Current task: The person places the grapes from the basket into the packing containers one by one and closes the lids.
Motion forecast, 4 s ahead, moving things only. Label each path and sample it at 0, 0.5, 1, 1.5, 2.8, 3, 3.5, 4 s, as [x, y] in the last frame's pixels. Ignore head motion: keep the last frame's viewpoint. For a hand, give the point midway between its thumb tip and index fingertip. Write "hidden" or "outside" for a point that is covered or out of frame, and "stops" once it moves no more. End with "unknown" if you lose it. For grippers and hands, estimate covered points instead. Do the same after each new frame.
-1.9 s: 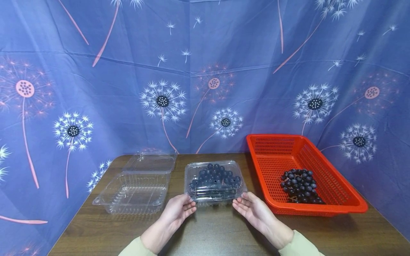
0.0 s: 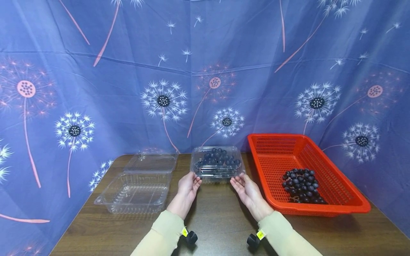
left hand: [199, 176] [200, 173] [200, 170] [198, 167] [203, 171] [205, 172] [200, 172] [187, 176]
right hand: [245, 176] [245, 171] [244, 168] [243, 166] [231, 173] [226, 174] [218, 176] [210, 175]

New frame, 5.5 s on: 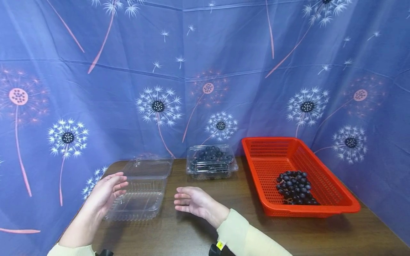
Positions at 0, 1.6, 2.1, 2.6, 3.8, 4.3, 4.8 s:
open empty clear clamshell container: [137, 189] [137, 189] [137, 191] [138, 191] [140, 189] [144, 184] [147, 182]
right hand: [180, 192] [164, 198] [162, 197] [165, 198] [171, 189] [176, 186] [181, 183]

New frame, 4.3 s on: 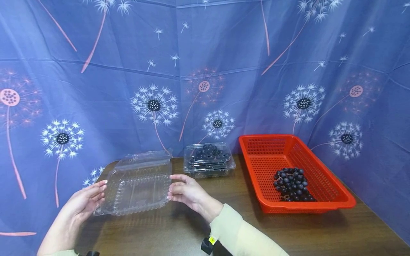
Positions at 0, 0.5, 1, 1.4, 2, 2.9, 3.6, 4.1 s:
open empty clear clamshell container: [140, 184] [143, 181] [151, 179] [158, 178] [169, 178] [186, 179] [195, 180] [197, 181]
left hand: [105, 186] [109, 184] [117, 182] [125, 181] [139, 181] [156, 186] [166, 189] [170, 193]
right hand: [172, 185] [178, 182] [187, 180] [194, 180] [207, 180] [222, 189] [232, 196] [235, 200]

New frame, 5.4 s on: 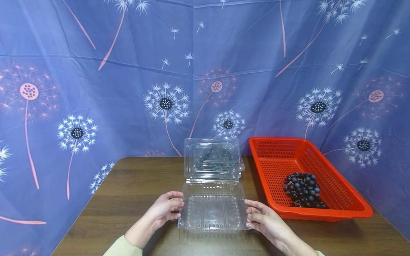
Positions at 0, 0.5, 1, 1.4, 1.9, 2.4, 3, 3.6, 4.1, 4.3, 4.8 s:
right hand: [250, 212] [252, 212] [252, 213] [250, 217] [248, 222] [252, 217] [260, 201] [272, 188] [282, 177] [285, 175] [295, 177]

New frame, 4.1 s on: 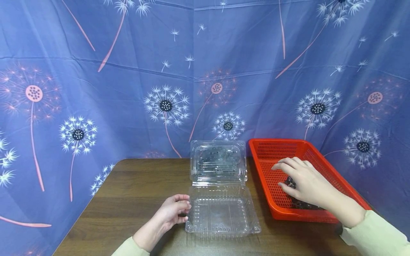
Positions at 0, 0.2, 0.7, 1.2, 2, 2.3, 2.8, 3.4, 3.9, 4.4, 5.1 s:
right hand: [281, 178] [284, 176] [294, 179] [300, 189] [302, 190] [303, 190] [299, 186] [299, 192] [299, 192] [304, 189] [306, 178]

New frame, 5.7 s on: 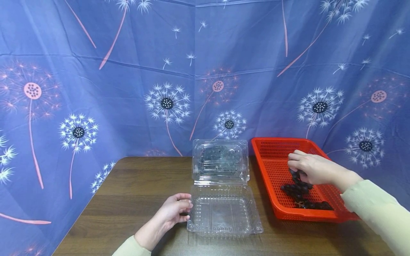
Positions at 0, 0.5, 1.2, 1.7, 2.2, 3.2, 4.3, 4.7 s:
bunch of dark grapes: [298, 184] [294, 178] [288, 178] [285, 174] [282, 169] [271, 165] [251, 184] [248, 187]
right hand: [305, 174] [301, 169] [295, 168] [291, 163] [289, 156] [280, 154] [258, 173] [254, 176]

